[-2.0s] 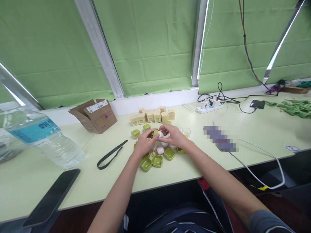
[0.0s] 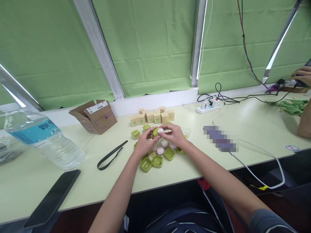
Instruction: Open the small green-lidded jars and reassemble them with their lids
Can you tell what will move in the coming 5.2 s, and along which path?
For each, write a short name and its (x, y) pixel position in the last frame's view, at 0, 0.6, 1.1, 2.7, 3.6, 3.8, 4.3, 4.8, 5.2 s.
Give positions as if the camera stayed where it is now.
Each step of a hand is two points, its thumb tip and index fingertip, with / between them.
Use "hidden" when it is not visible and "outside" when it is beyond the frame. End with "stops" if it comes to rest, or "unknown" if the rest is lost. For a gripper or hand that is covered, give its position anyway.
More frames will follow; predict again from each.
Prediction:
green square jar piece: (155, 133) (148, 129) (147, 128) (149, 129) (157, 133) (158, 133) stops
pale pink jar insert: (160, 131) (166, 124) (170, 120) hidden hidden hidden hidden hidden hidden
left hand: (160, 137)/(159, 128) (153, 131)/(149, 124) (151, 131)/(147, 124) (153, 132)/(150, 125) (160, 139)/(154, 132) (161, 139)/(155, 136) (158, 137)/(156, 133) stops
right hand: (159, 133)/(159, 129) (166, 126)/(165, 122) (171, 122)/(169, 117) (169, 131)/(166, 128) (159, 135)/(159, 136) stops

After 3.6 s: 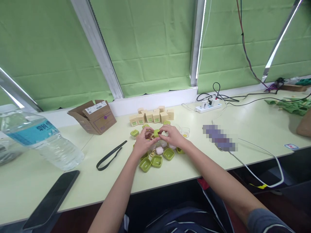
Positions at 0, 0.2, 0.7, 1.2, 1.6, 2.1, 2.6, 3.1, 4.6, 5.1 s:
green square jar piece: (156, 133) (157, 133) (158, 134) (159, 133) (159, 133) (160, 134) (157, 134) (148, 129) (148, 129) (140, 138)
left hand: (159, 138)/(153, 132) (160, 139)/(154, 136) (157, 137)/(155, 133) (156, 135)/(155, 133) (156, 135)/(155, 133) (156, 136)/(157, 134) (160, 139)/(159, 130) (152, 133)/(147, 124) (150, 130)/(146, 125) (143, 140)/(139, 141)
right hand: (158, 135)/(158, 136) (159, 135)/(159, 136) (158, 133)/(159, 136) (158, 133)/(161, 136) (158, 134)/(160, 136) (159, 135)/(160, 136) (160, 136)/(160, 136) (169, 127)/(168, 127) (166, 126)/(167, 129) (166, 126)/(167, 130)

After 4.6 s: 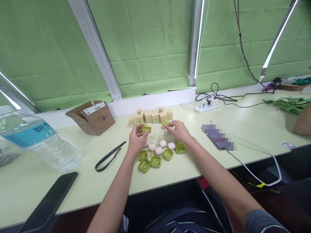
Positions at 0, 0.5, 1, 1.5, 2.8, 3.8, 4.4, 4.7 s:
green square jar piece: (146, 129) (139, 139) (133, 157) (135, 159) (135, 159) (135, 159) hidden hidden
green square jar piece: (133, 134) (133, 134) (133, 134) (133, 134) (130, 132) (155, 133) stops
left hand: (149, 131)/(144, 126) (142, 141)/(138, 142) (135, 162)/(130, 165) (139, 152)/(137, 150) (136, 130)/(133, 128) (154, 135)/(151, 134) (152, 134)/(152, 134) (151, 134)/(152, 134)
right hand: (165, 126)/(166, 130) (165, 126)/(166, 130) (165, 126)/(166, 132) (165, 127)/(165, 132) (163, 130)/(163, 134) (157, 140)/(156, 129) stops

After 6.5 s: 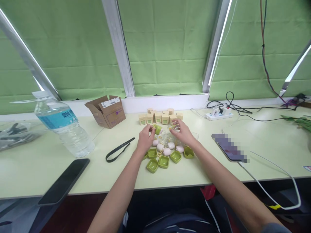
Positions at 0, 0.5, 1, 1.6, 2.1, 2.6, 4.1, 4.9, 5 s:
green square jar piece: (157, 129) (157, 130) (157, 130) (158, 130) (162, 131) (164, 129) (161, 134) stops
left hand: (155, 129)/(155, 131) (155, 129)/(155, 131) (155, 129)/(155, 131) (155, 129)/(155, 131) (159, 130)/(158, 131) (159, 130)/(160, 127) (161, 132)/(163, 130) stops
right hand: (172, 130)/(172, 122) (167, 128)/(166, 121) (166, 133)/(166, 127) (165, 127)/(165, 128) (163, 135)/(162, 127) (165, 135)/(165, 128) (162, 137)/(161, 131) stops

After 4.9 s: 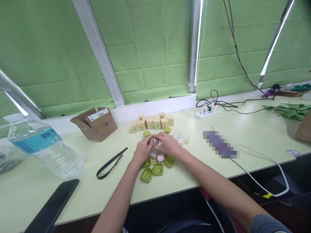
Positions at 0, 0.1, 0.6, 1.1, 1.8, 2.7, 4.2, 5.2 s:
pale pink jar insert: (155, 141) (156, 141) (156, 140) (156, 141) (157, 136) (159, 136) (182, 140) (185, 147)
left hand: (154, 140)/(156, 136) (154, 140)/(156, 136) (153, 139)/(156, 136) (154, 139)/(156, 136) (154, 139)/(155, 133) (156, 143)/(156, 133) (154, 141)/(152, 131) (155, 142)/(153, 132)
right hand: (155, 144)/(153, 138) (156, 144)/(153, 138) (156, 144)/(154, 137) (154, 145)/(152, 138) (155, 140)/(154, 134) (158, 137)/(156, 133) (180, 143)/(180, 141) (179, 140)/(187, 145)

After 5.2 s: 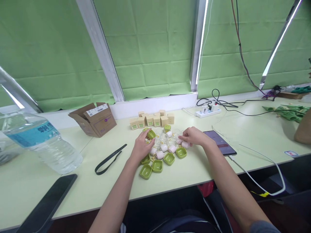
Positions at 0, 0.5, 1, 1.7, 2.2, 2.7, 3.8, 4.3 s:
green square jar piece: (151, 135) (149, 134) (157, 137) (162, 140) stops
left hand: (154, 139)/(152, 129) (152, 138)/(150, 128) (160, 143)/(159, 131) (164, 149)/(164, 135) (159, 143)/(162, 133) (159, 142)/(159, 140) (159, 143)/(160, 141) (159, 143)/(161, 142)
right hand: (178, 138)/(186, 143) (176, 132)/(182, 139) (164, 141)/(163, 137) (163, 142)/(164, 143) (165, 139)/(164, 139) (165, 140)/(164, 139) stops

